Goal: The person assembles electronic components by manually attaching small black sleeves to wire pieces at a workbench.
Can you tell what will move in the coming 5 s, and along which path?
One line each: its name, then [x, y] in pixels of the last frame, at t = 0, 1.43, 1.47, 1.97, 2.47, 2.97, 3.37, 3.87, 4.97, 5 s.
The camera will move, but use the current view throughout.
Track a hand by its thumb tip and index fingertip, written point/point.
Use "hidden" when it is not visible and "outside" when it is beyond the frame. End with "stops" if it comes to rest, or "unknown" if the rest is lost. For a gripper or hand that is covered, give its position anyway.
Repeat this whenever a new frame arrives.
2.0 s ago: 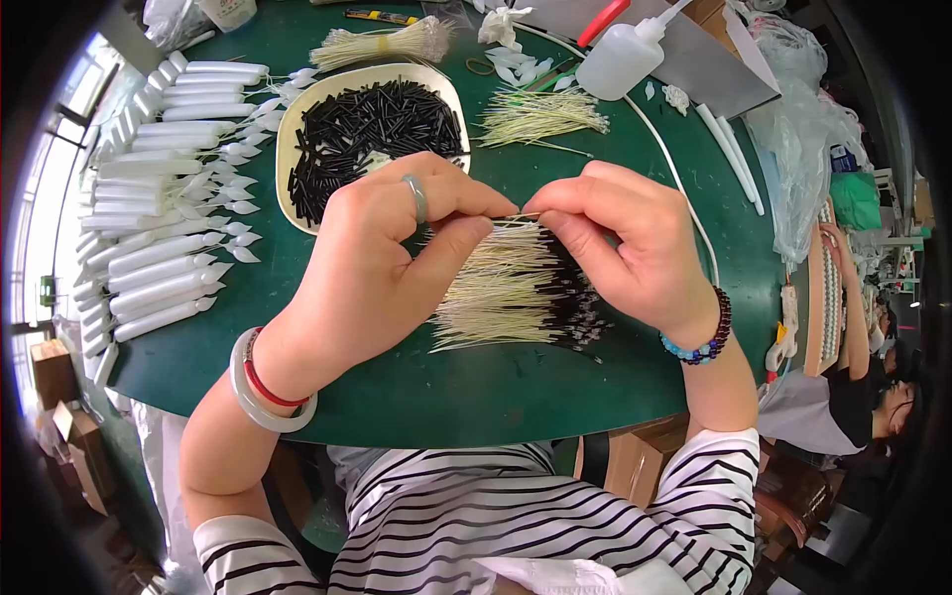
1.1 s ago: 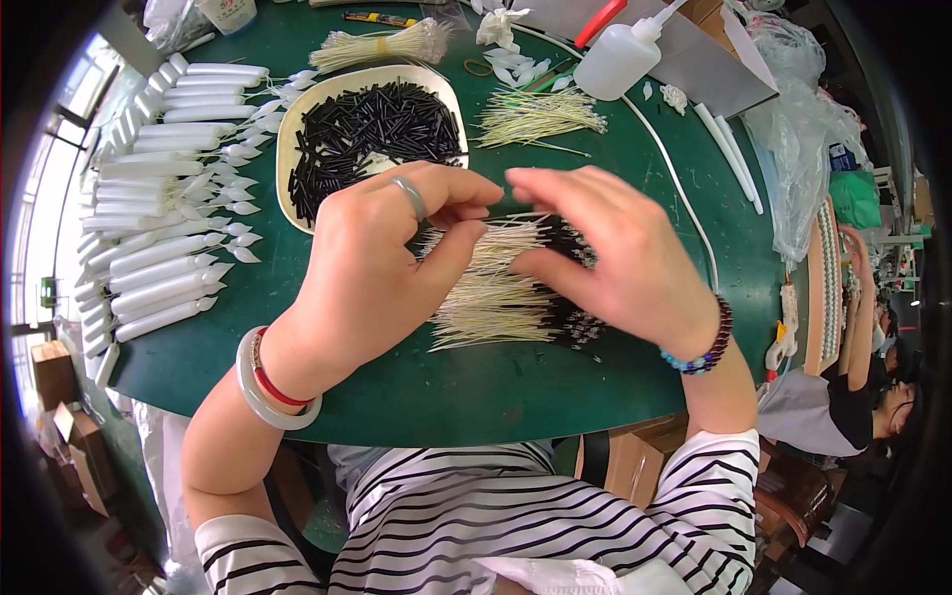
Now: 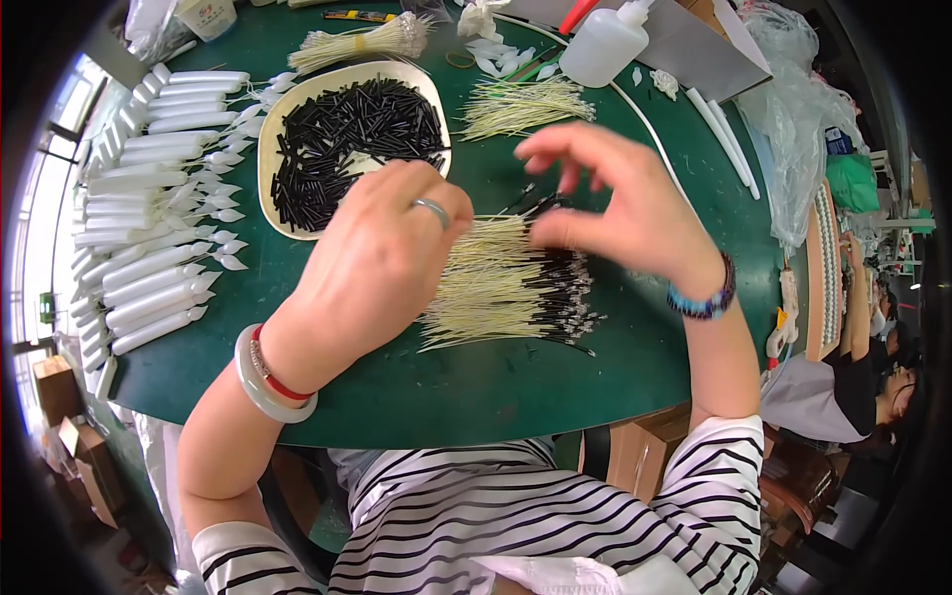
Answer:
thin cream LED wire: hidden [519, 187] [517, 189] [515, 209] [520, 203] [520, 212] [516, 220] stops
left hand: [451, 224]/[455, 222] [466, 231]/[475, 220] [466, 237]/[475, 227] [453, 218]/[472, 205] [452, 219]/[480, 204] [455, 224]/[484, 207] [459, 228]/[491, 210] [450, 220]/[476, 194] [469, 243]/[474, 235] [475, 250]/[479, 242]
right hand: [535, 216]/[542, 178] [573, 200]/[549, 172] [576, 205]/[552, 176] [536, 214]/[529, 199] [533, 214]/[525, 198] [538, 218]/[526, 207] [534, 227]/[522, 220] [528, 233]/[527, 213] [553, 181]/[568, 149] [562, 159]/[580, 128]

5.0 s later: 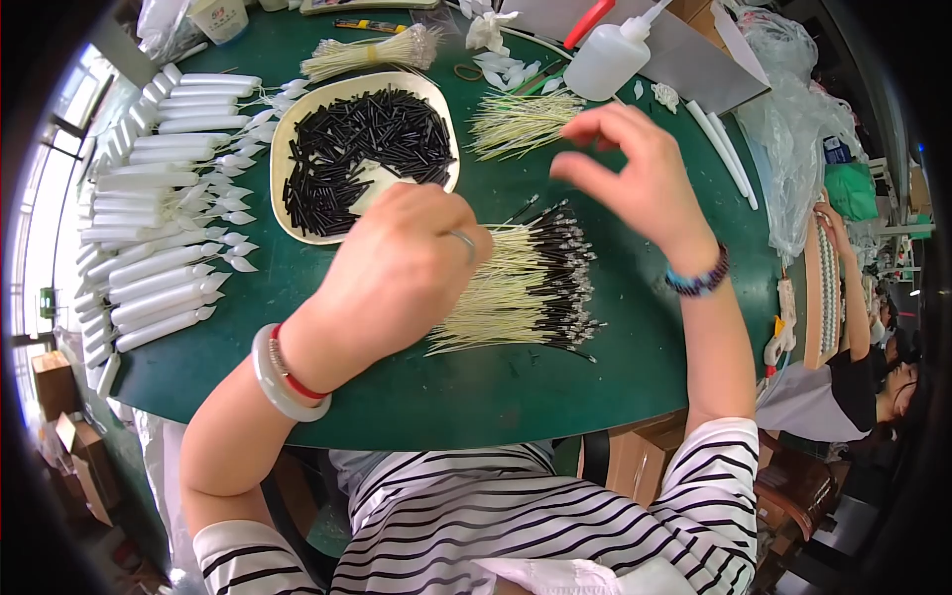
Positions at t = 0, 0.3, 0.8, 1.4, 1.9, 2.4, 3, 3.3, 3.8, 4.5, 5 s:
thin cream LED wire: hidden hidden hidden hidden [541, 146] [522, 161] [507, 200] [510, 216] [510, 218] [504, 226] [499, 226]
left hand: [472, 257]/[477, 250] [386, 173]/[392, 154] [413, 184]/[406, 170] [407, 169]/[405, 158] [405, 170]/[402, 162] [423, 158]/[432, 139] [434, 226]/[449, 216] [444, 230]/[471, 215] [444, 234]/[474, 221] [459, 231]/[478, 200] [461, 230]/[472, 216]
right hand: [556, 169]/[573, 139] [572, 132]/[583, 124] [583, 146]/[575, 127] [583, 145]/[586, 137] [563, 145]/[565, 137] [559, 161]/[566, 151] [538, 226]/[530, 204] [530, 224]/[517, 208] [533, 224]/[519, 210] [518, 256]/[518, 222] [522, 243]/[535, 233]

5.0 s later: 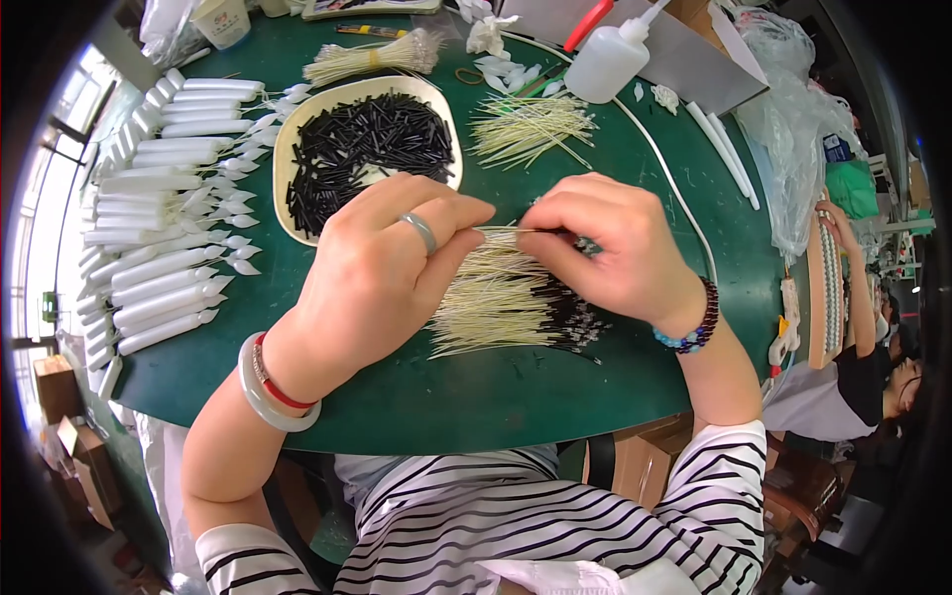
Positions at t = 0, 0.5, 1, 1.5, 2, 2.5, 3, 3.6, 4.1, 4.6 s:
thin cream LED wire: hidden hidden [540, 151] [518, 175] [517, 201] [518, 206] [504, 227] [495, 214] [501, 232] [513, 229]
small black sleeve: hidden hidden hidden hidden [480, 208] [486, 216] [474, 228] [538, 209] hidden hidden
left hand: [465, 232]/[476, 217] [473, 257]/[479, 253] [389, 200]/[388, 186] [405, 176]/[399, 170] [451, 223]/[481, 203] [450, 230]/[483, 210] [455, 228]/[471, 201] [457, 227]/[466, 200] [456, 242]/[464, 234] [477, 264]/[488, 242]
right hand: [526, 245]/[539, 234] [558, 170]/[573, 146] [574, 150]/[566, 140] [550, 182]/[547, 172] [550, 198]/[536, 193] [548, 207]/[539, 201] [531, 234]/[538, 217] [551, 216]/[548, 204] [527, 244]/[535, 232] [566, 140]/[578, 136]

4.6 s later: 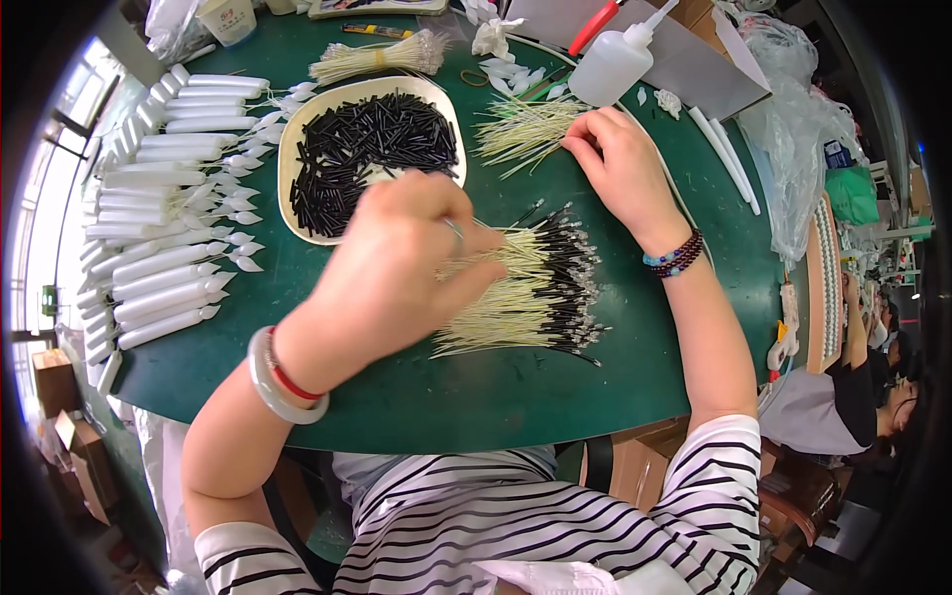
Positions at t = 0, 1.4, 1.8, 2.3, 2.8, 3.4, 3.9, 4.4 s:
thin cream LED wire: hidden [522, 210] [520, 215] [519, 222] [516, 222] [515, 243] hidden hidden
thin cream LED wire: hidden hidden hidden hidden hidden hidden [567, 138] [515, 182]
small black sleeve: hidden [487, 213] [490, 218] [479, 227] [556, 222] hidden hidden hidden
left hand: [477, 265]/[488, 243] [458, 224]/[478, 216] [460, 219]/[484, 211] [462, 228]/[492, 192] [464, 220]/[483, 205] [470, 256]/[482, 240] [387, 191]/[388, 176] [426, 192]/[426, 176]
right hand: [566, 144]/[578, 140] [551, 216]/[540, 203] [542, 219]/[530, 208] [537, 238]/[542, 202] [567, 226]/[568, 218] [575, 137]/[584, 132] [601, 150]/[585, 128] [541, 188]/[537, 179]

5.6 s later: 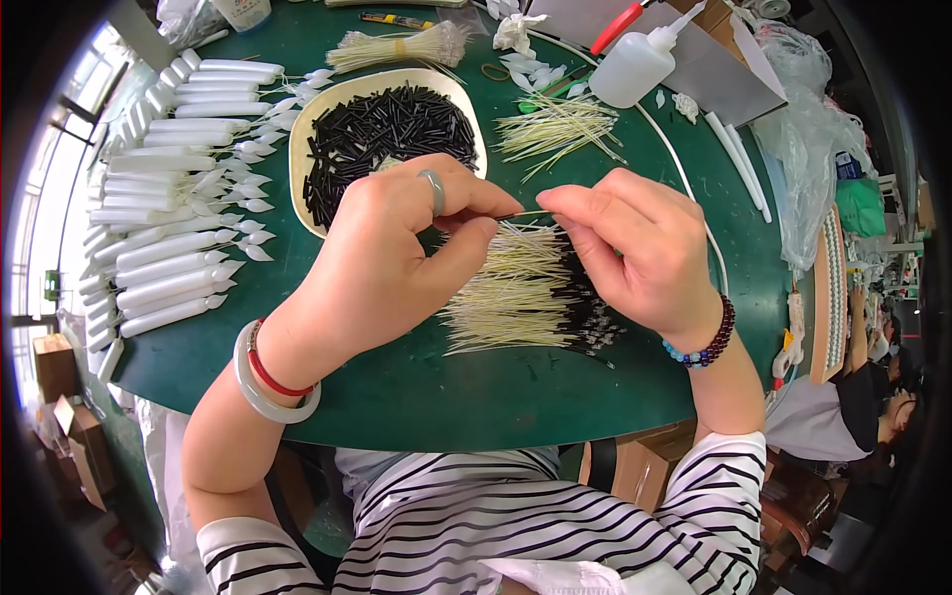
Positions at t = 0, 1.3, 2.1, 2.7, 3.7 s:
thin cream LED wire: [535, 213] [515, 235] [520, 228] hidden hidden
left hand: [471, 230]/[504, 214] [484, 242]/[492, 213] [472, 233]/[479, 228] [408, 201]/[409, 180] [458, 228]/[477, 213]
right hand: [562, 218]/[555, 203] [526, 253]/[534, 233] [541, 243]/[556, 234] [600, 150]/[609, 143] [587, 196]/[568, 189]

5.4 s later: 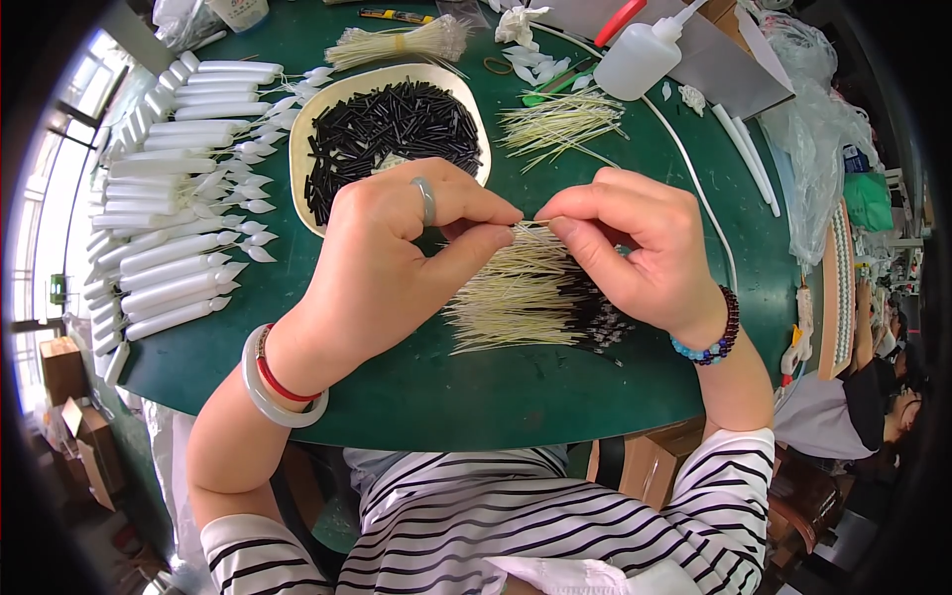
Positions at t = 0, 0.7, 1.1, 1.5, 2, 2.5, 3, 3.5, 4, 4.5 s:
thin cream LED wire: [537, 223] [521, 241] [549, 230] [538, 257] [536, 245] [526, 263] [545, 242] [541, 248] [528, 245] [530, 241]
small black sleeve: [516, 225] [520, 233] hidden hidden hidden hidden [522, 239] stops
left hand: [495, 235]/[505, 216] [487, 234]/[507, 212] [479, 227]/[502, 214] [501, 279]/[520, 272] [494, 280]/[516, 270] [488, 285]/[506, 279] [488, 246]/[508, 230] [486, 249]/[513, 233] [486, 246]/[509, 235] [480, 237]/[495, 229]
right hand: [562, 224]/[553, 218] [542, 250]/[542, 239] [559, 245]/[546, 236] [570, 265]/[567, 257] [572, 255]/[573, 254] [548, 263]/[547, 251] [569, 254]/[558, 243] [562, 258]/[550, 250] [544, 259]/[554, 247] [551, 247]/[562, 239]

